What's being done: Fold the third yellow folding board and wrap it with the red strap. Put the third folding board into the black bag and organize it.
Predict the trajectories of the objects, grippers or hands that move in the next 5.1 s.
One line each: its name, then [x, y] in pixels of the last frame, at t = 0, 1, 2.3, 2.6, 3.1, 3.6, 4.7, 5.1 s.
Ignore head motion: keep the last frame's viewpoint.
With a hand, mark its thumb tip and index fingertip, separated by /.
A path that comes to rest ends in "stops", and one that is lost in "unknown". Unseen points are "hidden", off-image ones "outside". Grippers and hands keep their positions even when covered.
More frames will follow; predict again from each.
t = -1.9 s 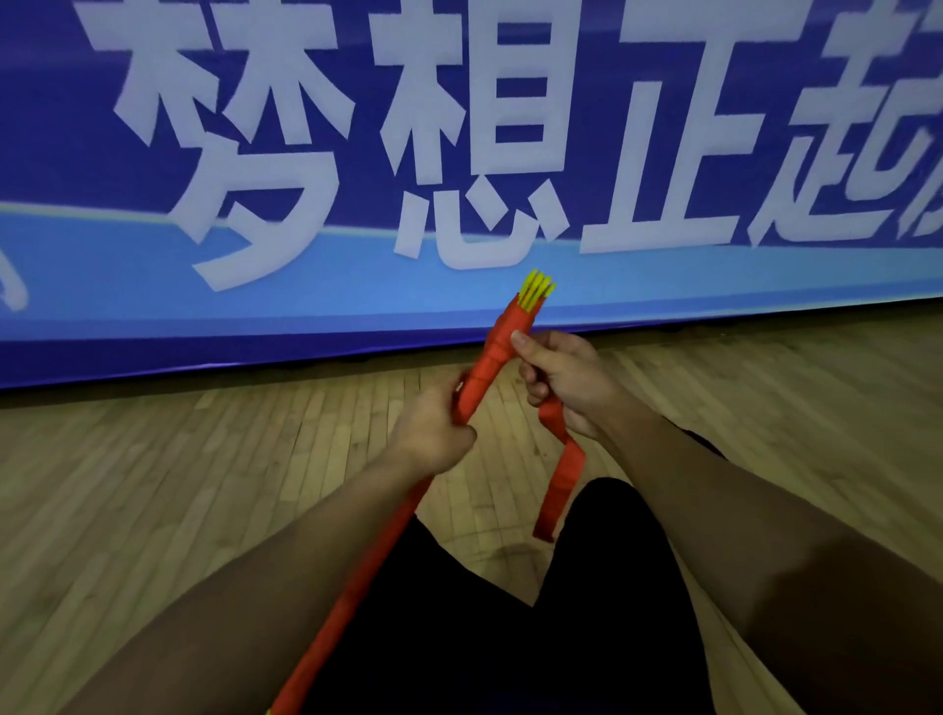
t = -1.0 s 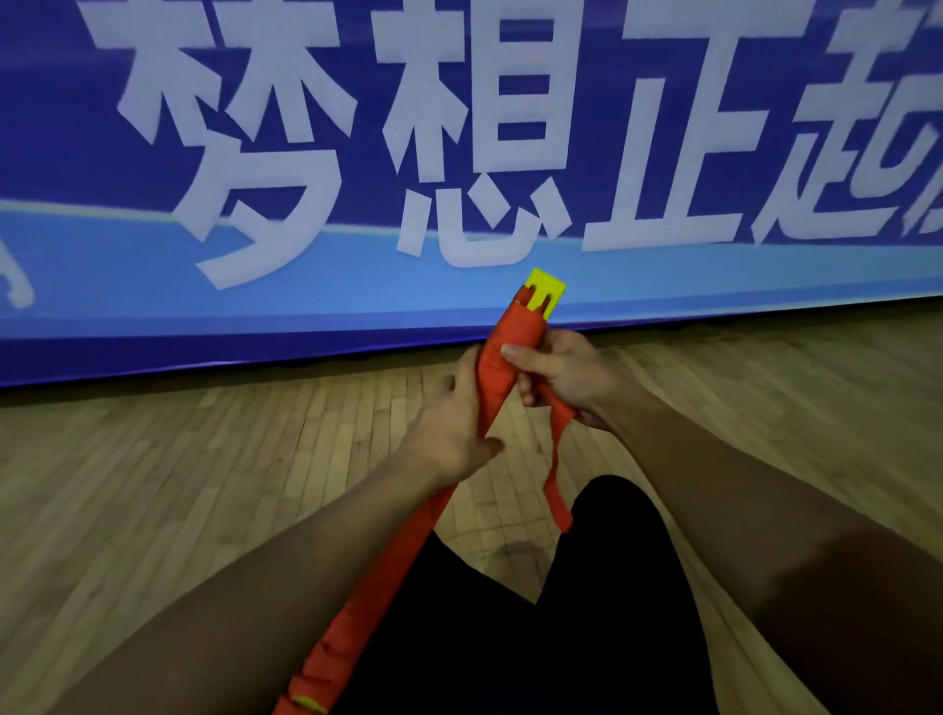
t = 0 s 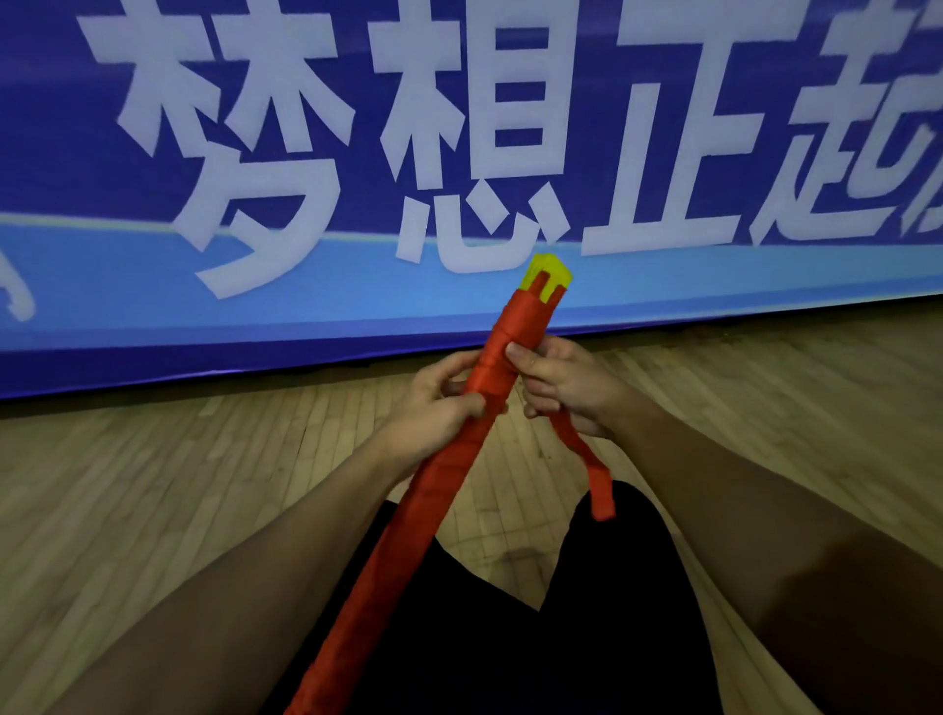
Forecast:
yellow folding board with red strap: [441, 475] [447, 484] [462, 442] [516, 418] [668, 435] [762, 545] [635, 460] [552, 468]
black drawstring bag: [707, 436] [707, 436] [707, 436] [707, 436] [707, 436] [707, 436] [656, 373] [526, 385]
left hand: [492, 408]/[499, 353] [503, 434]/[507, 384] [510, 412]/[533, 367] [565, 401]/[554, 384] [683, 426]/[690, 426] [762, 518]/[771, 526] [589, 423]/[603, 408] [492, 427]/[493, 406]
right hand: [503, 347]/[502, 356] [501, 346]/[510, 367] [535, 318]/[535, 348] [546, 311]/[544, 324] [698, 361]/[695, 367] [795, 494]/[789, 506] [619, 415]/[608, 436] [525, 438]/[528, 442]

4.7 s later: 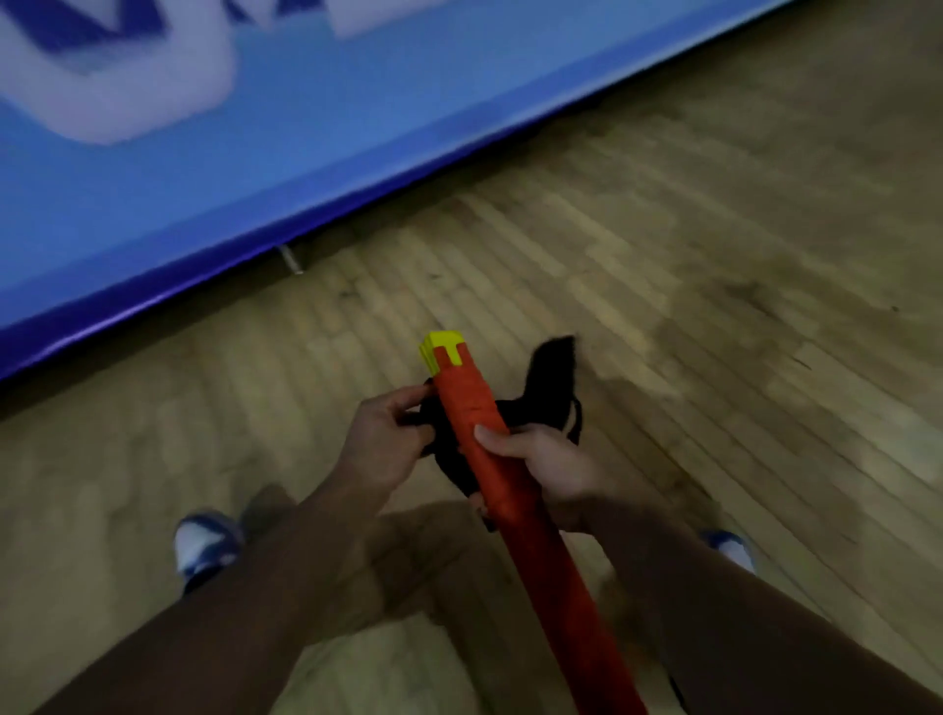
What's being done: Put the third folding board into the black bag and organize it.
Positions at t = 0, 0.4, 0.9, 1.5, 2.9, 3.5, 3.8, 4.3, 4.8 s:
yellow folding board with red strap: [528, 523] [367, 605] [351, 565] [293, 537] [336, 556] [386, 595] [417, 597] [350, 619] [229, 422]
black drawstring bag: [523, 413] [246, 568] [238, 548] [194, 537] [198, 521] [264, 506] [307, 515] [347, 436] [196, 549]
left hand: [425, 442]/[444, 393] [232, 523]/[225, 468] [273, 477]/[275, 450] [227, 445]/[254, 421] [206, 422]/[224, 419] [241, 429]/[242, 437] [291, 468]/[307, 474] [338, 471]/[356, 507] [204, 444]/[232, 458]
right hand: [471, 438]/[465, 462] [288, 559]/[313, 536] [293, 488]/[302, 497] [258, 474]/[253, 490] [261, 505]/[272, 514] [320, 550]/[333, 552] [345, 517]/[344, 528] [373, 438]/[363, 456] [236, 418]/[232, 450]

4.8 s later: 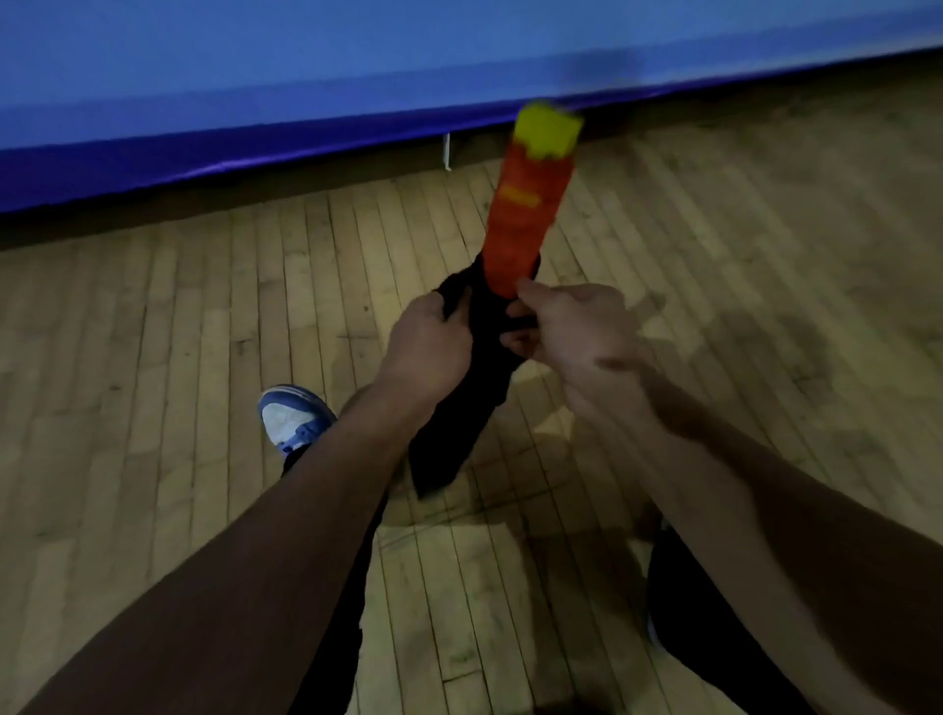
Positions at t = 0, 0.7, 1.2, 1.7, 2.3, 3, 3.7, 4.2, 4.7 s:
yellow folding board with red strap: [505, 280] outside hidden hidden hidden hidden hidden hidden hidden
black drawstring bag: [464, 391] outside outside outside outside outside [229, 684] [255, 673] [248, 649]
bunch of long black bags: hidden outside outside outside outside outside [293, 635] [281, 668] [273, 644]
left hand: [466, 295]/[487, 318] outside outside outside [191, 714]/[172, 709] [174, 703]/[131, 708] [174, 655]/[210, 685] [225, 655]/[243, 657] [233, 627]/[237, 622]
right hand: [517, 278]/[510, 308] [48, 235]/[12, 190] outside outside [247, 657]/[272, 654] [234, 625]/[276, 618] [216, 676]/[314, 597] [202, 665]/[252, 652] [228, 601]/[237, 612]

